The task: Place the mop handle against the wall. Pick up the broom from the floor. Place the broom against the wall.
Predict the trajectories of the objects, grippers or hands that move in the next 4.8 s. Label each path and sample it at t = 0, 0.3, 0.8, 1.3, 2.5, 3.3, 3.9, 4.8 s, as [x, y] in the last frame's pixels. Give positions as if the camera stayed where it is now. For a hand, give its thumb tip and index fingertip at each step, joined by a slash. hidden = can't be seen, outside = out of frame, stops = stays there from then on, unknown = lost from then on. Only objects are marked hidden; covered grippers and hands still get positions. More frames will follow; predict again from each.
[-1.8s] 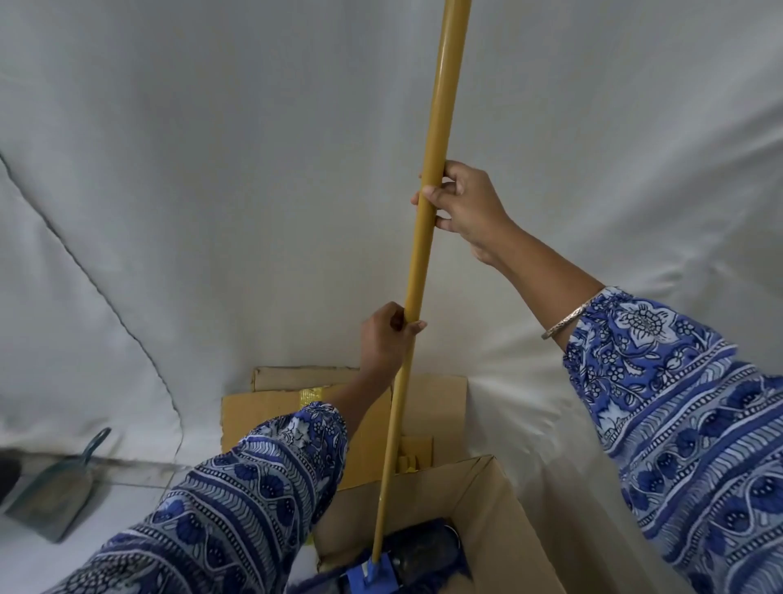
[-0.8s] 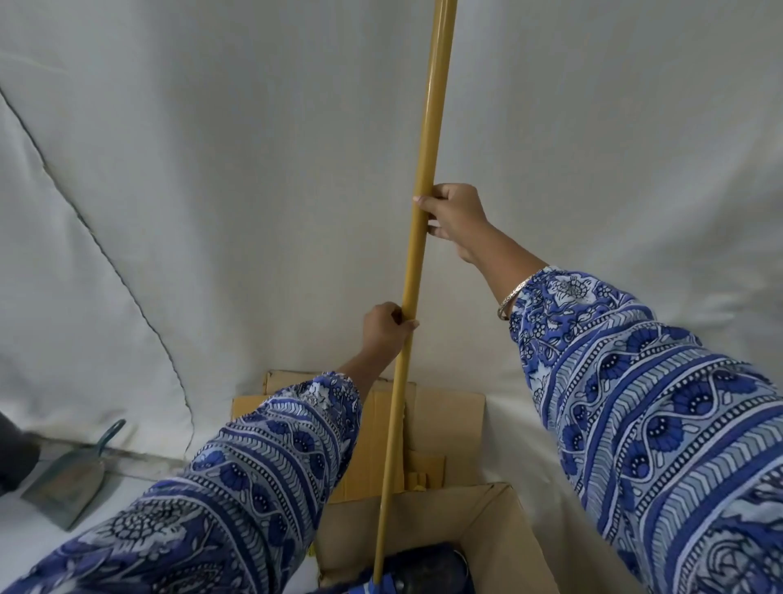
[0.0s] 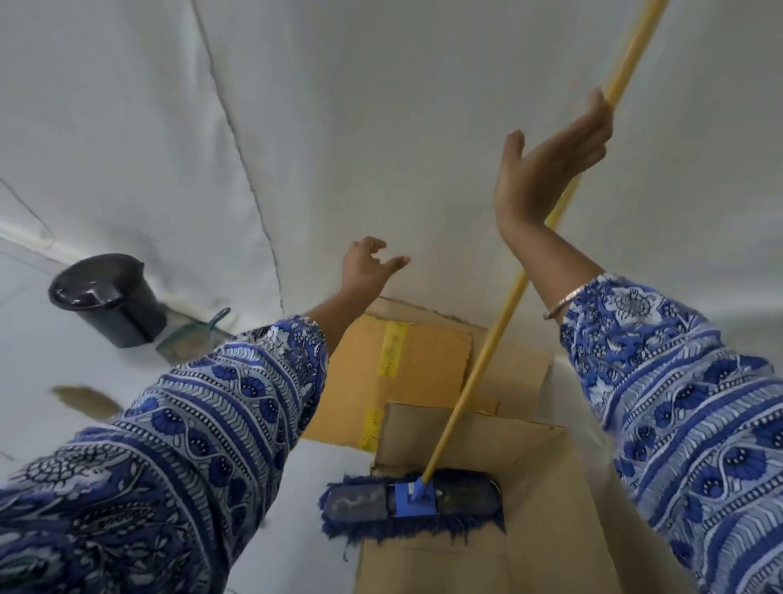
mop with yellow handle and blue head: [529, 269] [347, 502] stops
grass broom with green striped handle: [104, 408] [104, 408] [104, 408] [104, 408] [113, 326] [189, 455] [537, 540] [576, 476]
left hand: [397, 257]/[373, 247] [156, 294]/[146, 287] [19, 366]/[20, 355] [108, 425]/[115, 416] [153, 382]/[159, 374] [308, 472]/[290, 455] [529, 540]/[527, 532] [535, 493]/[533, 491]
right hand: [500, 139]/[567, 107] [219, 211]/[251, 170] [153, 326]/[176, 310] [188, 437]/[189, 440] [206, 340]/[201, 344] [347, 375]/[337, 384] [601, 462]/[611, 460] [575, 436]/[577, 432]

